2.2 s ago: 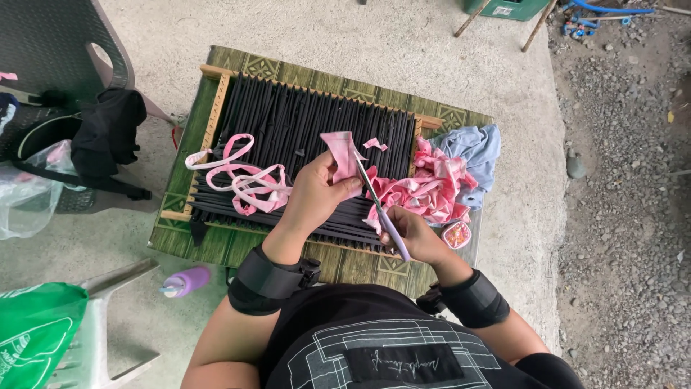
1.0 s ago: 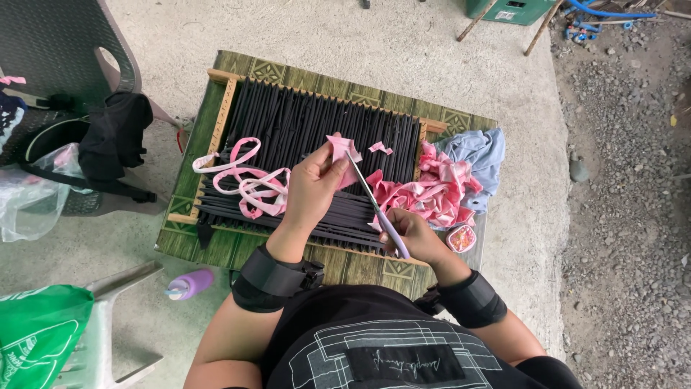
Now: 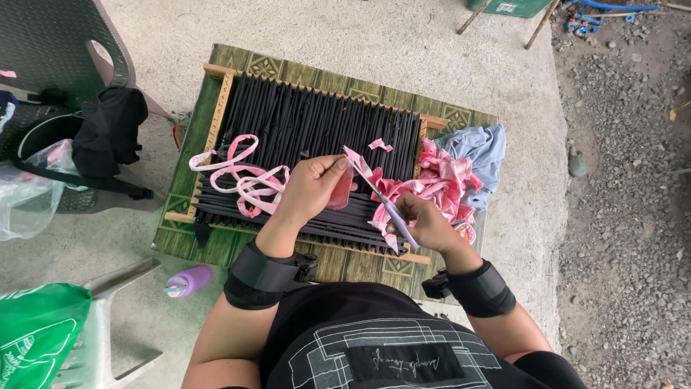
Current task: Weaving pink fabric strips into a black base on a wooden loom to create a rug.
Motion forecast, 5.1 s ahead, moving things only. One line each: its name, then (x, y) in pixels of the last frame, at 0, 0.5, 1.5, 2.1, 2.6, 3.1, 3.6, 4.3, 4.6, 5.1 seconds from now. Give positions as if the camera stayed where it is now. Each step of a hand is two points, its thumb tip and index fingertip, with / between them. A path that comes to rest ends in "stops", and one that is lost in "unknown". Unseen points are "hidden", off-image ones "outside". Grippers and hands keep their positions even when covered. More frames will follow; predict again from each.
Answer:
purple-handled scissors: (383, 201) (362, 194) (342, 168) stops
long looped pink fabric strip: (248, 182) (251, 175) (251, 148) (257, 152) (281, 158) (276, 163) (272, 167) (282, 163) (297, 164) (297, 164)
pink fabric strip with label: (397, 189) (397, 189) hidden (392, 160) (429, 156) (412, 176) (397, 173) (400, 171) (376, 151) (369, 157)
small folded pink fabric scrap: (357, 162) (369, 240) stops
crumpled pale pink fabric scrap: (380, 221) (380, 221) (380, 221) (380, 221) (410, 196) (418, 206) stops
left hand: (345, 161)/(356, 163) (336, 165)/(344, 172) (278, 136)/(282, 138) (346, 160)/(331, 158) (395, 174)/(397, 165) (369, 173)/(370, 170) (363, 178)/(364, 174) (380, 159)/(383, 156) (308, 123)/(308, 122) (191, 122)/(203, 137)
right hand: (388, 229)/(395, 217) (365, 219)/(376, 200) (369, 136)/(370, 134) (393, 171)/(396, 168) (434, 156)/(427, 152) (430, 191)/(421, 187) (394, 192)/(390, 187) (428, 202)/(417, 179) (457, 177)/(460, 167) (554, 167)/(567, 166)

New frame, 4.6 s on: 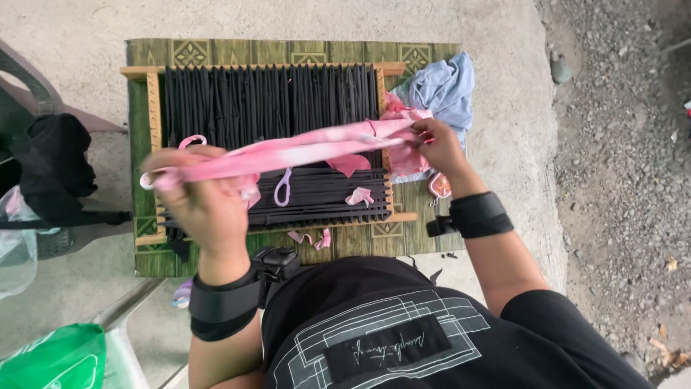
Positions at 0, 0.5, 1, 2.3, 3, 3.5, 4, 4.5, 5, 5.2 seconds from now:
pink fabric strip with label: (297, 149) (292, 157) (220, 183) (239, 166) (246, 184) (269, 151) (262, 179) (243, 169) (257, 177) (248, 201)
bunch of pink fabric strips: (405, 140) (405, 140) (405, 140) (405, 140) (431, 134) (411, 127) stops
left hand: (189, 156)/(189, 154) (69, 183)/(97, 192) (108, 184)/(107, 177) outside/(44, 206) outside (181, 189)/(185, 188) (168, 220)/(162, 211) (114, 237)/(110, 232) (135, 226)/(139, 224) (145, 252)/(138, 245)
right hand: (411, 138)/(412, 128) (512, 102)/(524, 97) (326, 174)/(318, 150) (425, 144)/(417, 140) (524, 112)/(524, 112) (387, 127)/(377, 119) (384, 135)/(388, 131) (392, 111)/(384, 113) (418, 144)/(412, 132) (411, 163)/(400, 155)

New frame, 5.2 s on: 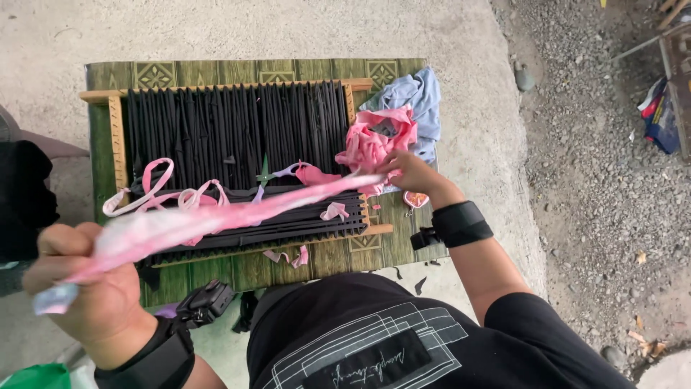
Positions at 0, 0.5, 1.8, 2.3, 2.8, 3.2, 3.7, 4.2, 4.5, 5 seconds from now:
purple-handled scissors: (266, 178) (266, 178) (266, 178) (266, 178) (266, 178) (266, 178) (266, 178) (255, 180) (251, 181) (248, 182)
pink fabric strip with label: (221, 216) (282, 240) (261, 197) (227, 204) (240, 199) (244, 183) (223, 204) (179, 225) (176, 218) (92, 220)
bunch of pink fabric strips: (378, 140) (379, 147) (381, 163) (304, 169) (332, 151) (356, 97) (362, 150) stops
left hand: (100, 277)/(94, 269) (238, 321)/(233, 292) (132, 230)/(134, 228) (210, 224)/(216, 204) (229, 230)/(210, 193) (239, 218)/(208, 176) (212, 205)/(199, 183) (177, 236)/(162, 207) (179, 219)/(154, 178) (51, 226)/(60, 215)
right hand: (390, 172)/(379, 164) (361, 189)/(359, 181) (554, 77)/(550, 75) (279, 168)/(268, 161) (296, 177)/(295, 163) (406, 103)/(403, 91) (341, 168)/(340, 156) (222, 217)/(193, 191) (209, 200)/(193, 195) (296, 175)/(291, 167)

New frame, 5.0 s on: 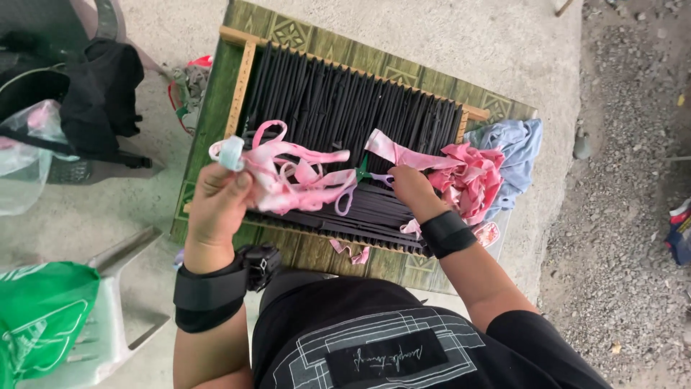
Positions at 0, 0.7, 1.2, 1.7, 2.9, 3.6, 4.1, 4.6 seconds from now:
purple-handled scissors: (362, 175) (429, 189) (432, 201) (429, 209) (490, 185) (491, 177) (501, 175) (543, 161)
pink fabric strip with label: (283, 182) (330, 191) (440, 198) (441, 216) (435, 192) (431, 177) (432, 192) (439, 204)
left hand: (251, 176)/(257, 166) (336, 189)/(336, 176) (447, 224)/(443, 209) (447, 242)/(449, 227) (430, 215)/(431, 200) (429, 203)/(433, 171) (421, 200)/(421, 192) (439, 234)/(425, 216)
right hand: (393, 180)/(390, 171) (457, 201)/(450, 196) (440, 208)/(442, 194) (428, 237)/(420, 221) (431, 209)/(456, 175) (438, 207)/(454, 180) (444, 209)/(464, 182) (464, 195)/(469, 179)

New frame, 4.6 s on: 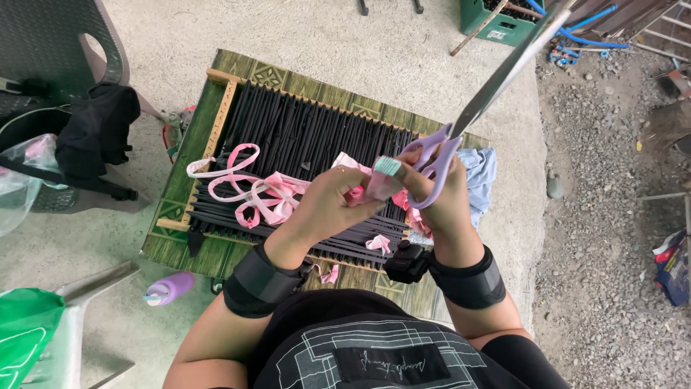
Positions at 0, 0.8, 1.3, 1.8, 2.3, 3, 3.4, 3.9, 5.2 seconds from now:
purple-handled scissors: (453, 132) (460, 131) (449, 120) (400, 189) (390, 214) (388, 213) (385, 211) (384, 210) (379, 200)
pink fabric strip with label: (380, 182) (388, 184) (376, 168) (353, 146) (361, 141) (354, 146) (357, 153) (361, 167) (358, 183)
left hand: (381, 208)/(369, 194) (380, 195)/(384, 188) (370, 174)/(381, 165) (350, 158)/(359, 154) (371, 174)/(369, 140) (362, 172)/(360, 156) (369, 181)/(367, 164) (375, 196)/(368, 188) (359, 158)/(365, 162)
right hand: (399, 172)/(405, 160) (410, 180)/(418, 164) (412, 163)/(411, 145) (389, 229)/(394, 202) (385, 253)/(390, 235) (384, 247)/(390, 239) (379, 245)/(385, 239) (378, 240)/(379, 233) (377, 237)/(372, 223)

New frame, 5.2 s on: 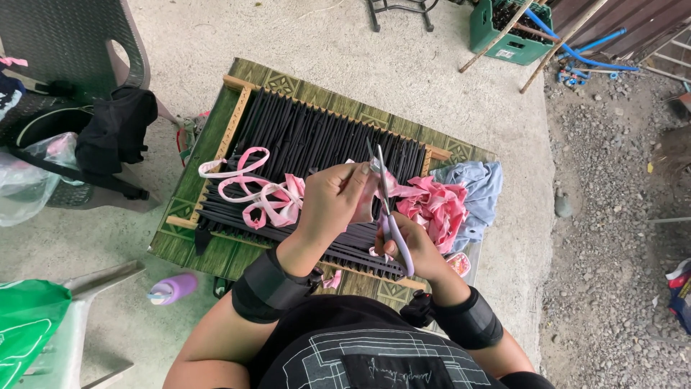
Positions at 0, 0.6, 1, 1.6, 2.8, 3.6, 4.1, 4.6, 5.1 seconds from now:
purple-handled scissors: (387, 211) (393, 197) (401, 201) (445, 250) (428, 218) (419, 203) stops
pink fabric strip with label: (367, 192) (367, 191) (371, 195) (429, 223) (401, 216) (320, 197) (340, 187) (334, 188) (333, 189)
left hand: (369, 169)/(374, 173) (371, 179)/(371, 175) (376, 179)/(377, 182) (439, 215)/(441, 217) (416, 203)/(408, 203) (298, 164)/(322, 145) (330, 183)/(335, 179) (336, 188)/(344, 172) (322, 181)/(328, 177)
right hand: (384, 248)/(379, 234) (385, 230)/(415, 219) (393, 230)/(426, 225) (432, 281)/(445, 270) (441, 219)/(446, 214) (349, 202)/(344, 183) (354, 176)/(350, 164) (341, 176)/(331, 168) (342, 176)/(337, 176)

